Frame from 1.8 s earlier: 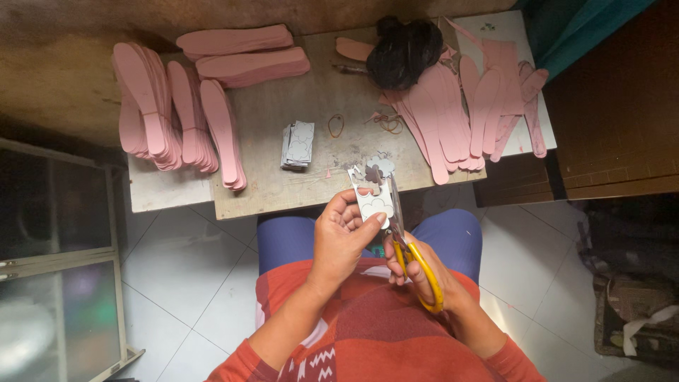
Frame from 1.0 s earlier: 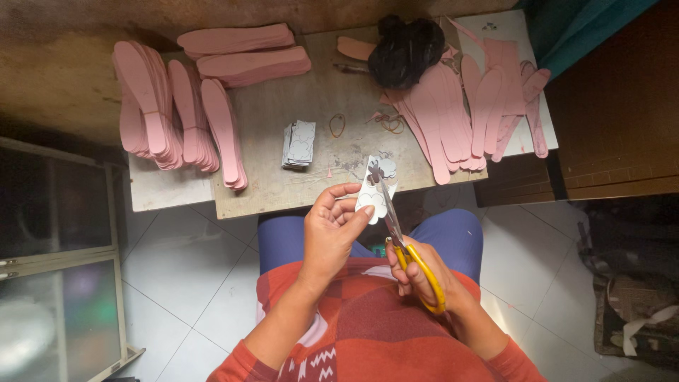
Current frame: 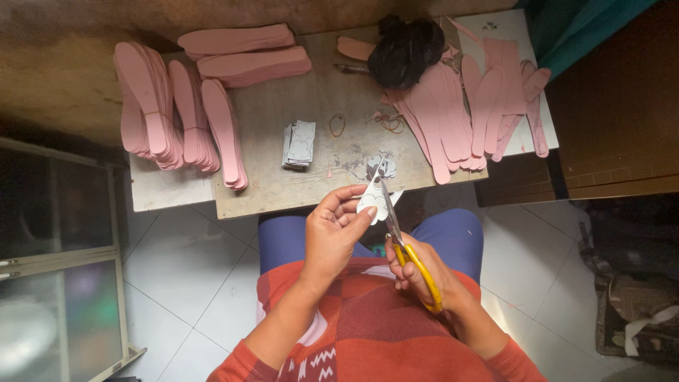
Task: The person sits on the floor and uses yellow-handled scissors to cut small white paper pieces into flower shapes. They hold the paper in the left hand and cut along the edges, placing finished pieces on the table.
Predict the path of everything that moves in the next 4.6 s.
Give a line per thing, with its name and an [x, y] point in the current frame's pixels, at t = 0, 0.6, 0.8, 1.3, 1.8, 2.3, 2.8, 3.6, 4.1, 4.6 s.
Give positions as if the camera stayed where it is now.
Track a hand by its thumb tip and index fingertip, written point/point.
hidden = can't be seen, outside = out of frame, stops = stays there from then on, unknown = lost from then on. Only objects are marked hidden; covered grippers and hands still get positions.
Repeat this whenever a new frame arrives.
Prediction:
white paper piece with flower outlines: [376, 198] [372, 203] [374, 202] [379, 205] [380, 204] [382, 206] stops
left hand: [372, 211]/[367, 188] [364, 207]/[354, 183] [363, 206]/[351, 181] [372, 210]/[360, 183] [367, 210]/[352, 179] [374, 213]/[365, 188] [390, 223]/[383, 216] [387, 219]/[379, 207] [391, 221]/[383, 204] [379, 220]/[372, 200]
right hand: [410, 268]/[391, 261] [407, 272]/[397, 265] [407, 274]/[397, 267] [410, 272]/[389, 261] [411, 274]/[400, 270] [416, 268]/[382, 259] [421, 270]/[382, 249] [412, 272]/[385, 249] [419, 268]/[382, 230] [418, 271]/[388, 255]

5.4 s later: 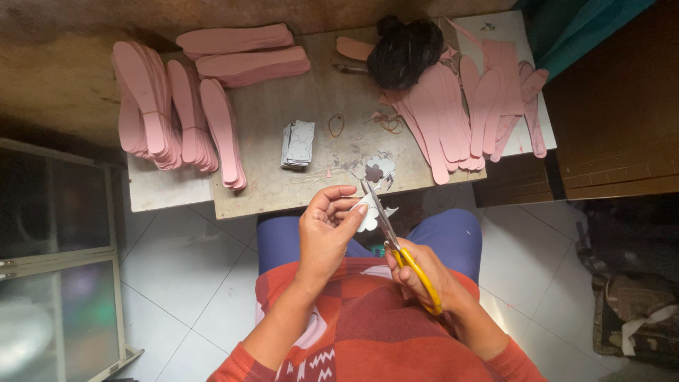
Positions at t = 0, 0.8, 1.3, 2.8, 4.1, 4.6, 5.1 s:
left hand: [362, 207]/[354, 189] [378, 217]/[368, 195] [371, 215]/[361, 192] [365, 211]/[352, 186] [368, 212]/[353, 186] [361, 206]/[348, 185] [373, 217]/[367, 200]
right hand: [405, 274]/[395, 268] [406, 267]/[385, 254] [406, 269]/[388, 262] [407, 275]/[393, 265] [405, 272]/[395, 266] [399, 272]/[398, 270] [414, 266]/[382, 256]

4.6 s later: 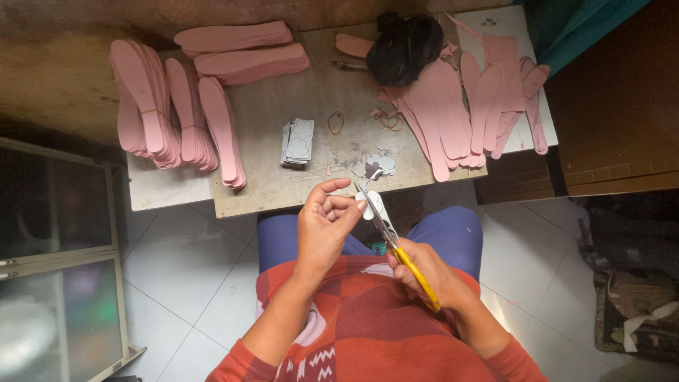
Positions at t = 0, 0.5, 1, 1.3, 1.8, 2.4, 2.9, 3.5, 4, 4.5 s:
white paper piece with flower outlines: [370, 205] [379, 208] [386, 209] [389, 209] [386, 210] [391, 210] [389, 210] [391, 215] [382, 216] [379, 218]
left hand: [361, 204]/[348, 183] [373, 215]/[367, 198] [383, 218]/[380, 217] [384, 219]/[380, 222] [381, 217]/[379, 218] [387, 222]/[386, 221] [386, 214]/[385, 209] [391, 219]/[389, 214] [381, 217]/[381, 210] [379, 218]/[379, 212]
right hand: [399, 270]/[399, 268] [414, 264]/[382, 254] [419, 267]/[380, 253] [415, 266]/[383, 250] [413, 273]/[383, 248] [412, 269]/[385, 246] [411, 271]/[391, 254] [419, 268]/[378, 228] [416, 267]/[386, 256] [413, 268]/[382, 255]

